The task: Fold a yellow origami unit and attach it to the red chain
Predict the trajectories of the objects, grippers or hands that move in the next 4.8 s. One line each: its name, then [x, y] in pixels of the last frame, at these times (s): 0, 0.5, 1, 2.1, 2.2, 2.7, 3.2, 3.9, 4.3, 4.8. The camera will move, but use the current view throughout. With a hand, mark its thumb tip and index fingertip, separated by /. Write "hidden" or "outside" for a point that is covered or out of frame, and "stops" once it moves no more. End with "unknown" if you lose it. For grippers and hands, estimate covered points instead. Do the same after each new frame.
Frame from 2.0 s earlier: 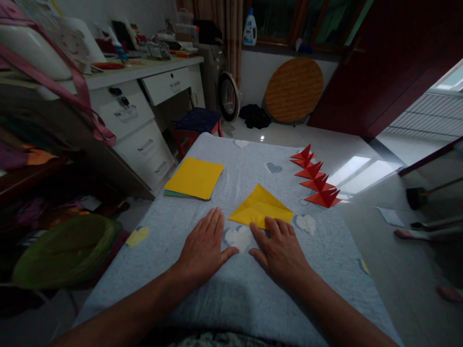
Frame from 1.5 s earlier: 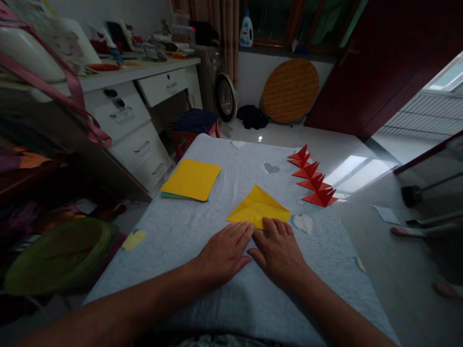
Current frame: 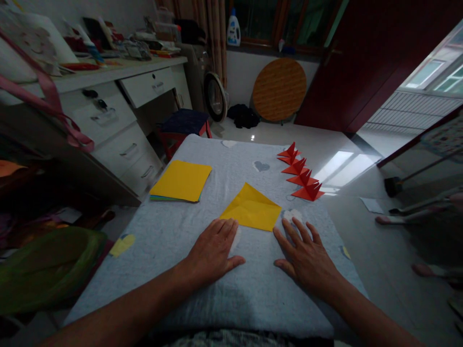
yellow origami sheet: [252, 209] [252, 209] [252, 209] [248, 211] [248, 212] [246, 214] [246, 210] [243, 225] stops
left hand: [244, 257]/[240, 226] [237, 237]/[241, 218] [230, 230]/[233, 234] [218, 218]/[220, 195] [222, 213]/[214, 189] [227, 210]/[227, 208] [228, 211]/[224, 206] [226, 226]/[242, 221] [232, 235]/[247, 227] [227, 237]/[240, 234]
right hand: [276, 259]/[274, 232] [268, 225]/[270, 223] [273, 227]/[264, 229] [284, 225]/[275, 221] [284, 222]/[275, 219] [269, 226]/[265, 214] [280, 218]/[276, 216] [270, 228]/[263, 227] [264, 239]/[247, 222] [260, 235]/[246, 227]

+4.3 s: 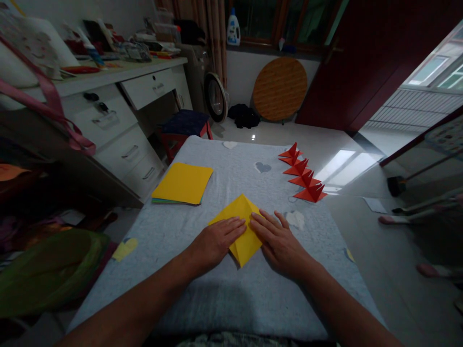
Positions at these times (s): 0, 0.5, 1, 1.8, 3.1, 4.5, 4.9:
yellow origami sheet: [242, 229] [242, 229] [246, 222] stops
left hand: [234, 238]/[249, 229] [228, 240]/[242, 236] [224, 227]/[230, 230] [226, 223]/[232, 213] [225, 231]/[233, 224] stops
right hand: [266, 242]/[249, 225] [262, 238]/[248, 230] [271, 231]/[262, 229] [268, 224]/[263, 222] [266, 227]/[259, 228] stops

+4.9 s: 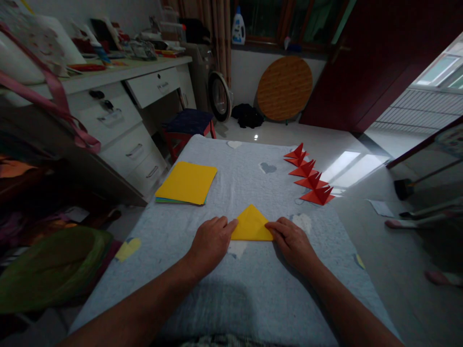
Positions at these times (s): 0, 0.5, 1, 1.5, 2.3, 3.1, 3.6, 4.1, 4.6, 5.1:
left hand: [228, 231]/[235, 225] [227, 231]/[236, 223] [230, 230]/[235, 226] [238, 240]/[246, 231] [236, 244]/[251, 235] [222, 248]/[239, 240] [191, 246]/[209, 239] [216, 253]/[229, 245] [210, 251]/[225, 245] [215, 245]/[223, 229]
right hand: [272, 229]/[264, 229] [273, 229]/[264, 228] [273, 229]/[264, 227] [275, 230]/[265, 228] [286, 229]/[280, 227] [255, 260]/[246, 249] [239, 266]/[233, 241] [243, 267]/[241, 241] [278, 262]/[274, 243] [294, 249]/[294, 253]

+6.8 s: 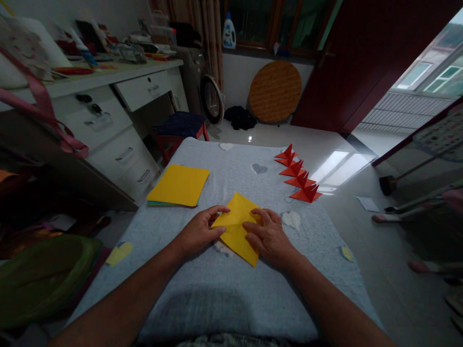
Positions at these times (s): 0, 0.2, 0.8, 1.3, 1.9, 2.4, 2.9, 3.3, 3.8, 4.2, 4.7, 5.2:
yellow origami sheet: [239, 226] [242, 225] [244, 225] [244, 224] [247, 231] [245, 232] [246, 238] [247, 241] [238, 227] [235, 221] stops
left hand: [228, 230]/[230, 213] [226, 224]/[228, 214] [226, 229]/[230, 211] [223, 221]/[226, 217] [234, 234]/[241, 221] [239, 227]/[244, 228] [246, 232]/[249, 232] [247, 235]/[252, 239] [239, 218]/[236, 218] [235, 212]/[232, 213] [227, 203]/[229, 200] [225, 222]/[224, 214]
right hand: [250, 234]/[242, 227] [263, 223]/[259, 207] [269, 226]/[263, 215] [269, 220]/[264, 221] [264, 228]/[257, 224] [260, 230]/[256, 232] [258, 232]/[255, 233] [256, 236]/[252, 237] [253, 242]/[254, 221] [249, 246]/[237, 238] [240, 251]/[233, 240] [242, 246]/[236, 238]

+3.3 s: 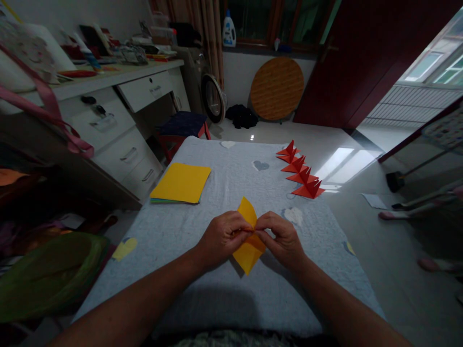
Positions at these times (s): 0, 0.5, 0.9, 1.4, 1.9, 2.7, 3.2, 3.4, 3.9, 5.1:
yellow origami sheet: [248, 236] [240, 223] [237, 216] stops
left hand: [249, 231]/[253, 234] [241, 213]/[238, 214] [237, 208]/[234, 210] [228, 200]/[231, 197] [227, 218]/[226, 211] [228, 215]/[235, 208] [239, 245]/[243, 228] [240, 255]/[243, 227] [235, 266]/[242, 233] [232, 223]/[233, 204]
right hand: [257, 231]/[253, 232] [255, 238]/[255, 216] [251, 241]/[239, 234] [242, 246]/[235, 236] [244, 241]/[238, 234] [251, 232]/[246, 221] [249, 236]/[243, 220] [245, 242]/[237, 224] [238, 255]/[235, 224] [249, 220]/[254, 218]

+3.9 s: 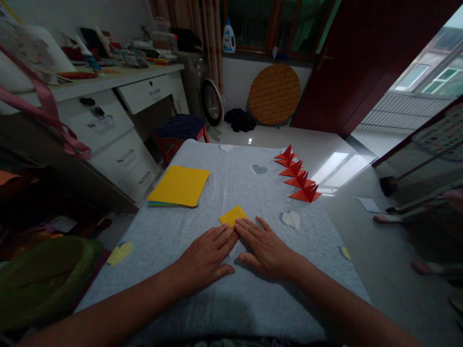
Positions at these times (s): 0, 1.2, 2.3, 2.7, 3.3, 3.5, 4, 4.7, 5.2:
left hand: [233, 270]/[240, 237] [230, 227]/[232, 208] [244, 220]/[239, 211] [235, 223]/[237, 204] [238, 252]/[245, 236] [238, 252]/[244, 237] [236, 252]/[243, 237] [237, 253]/[245, 247] [231, 249]/[244, 242]
right hand: [237, 259]/[233, 228] [248, 224]/[252, 221] [252, 218]/[253, 208] [251, 224]/[250, 219] [247, 239]/[238, 238] [248, 232]/[241, 228] [244, 231]/[238, 215] [231, 240]/[228, 218] [243, 227]/[246, 204]

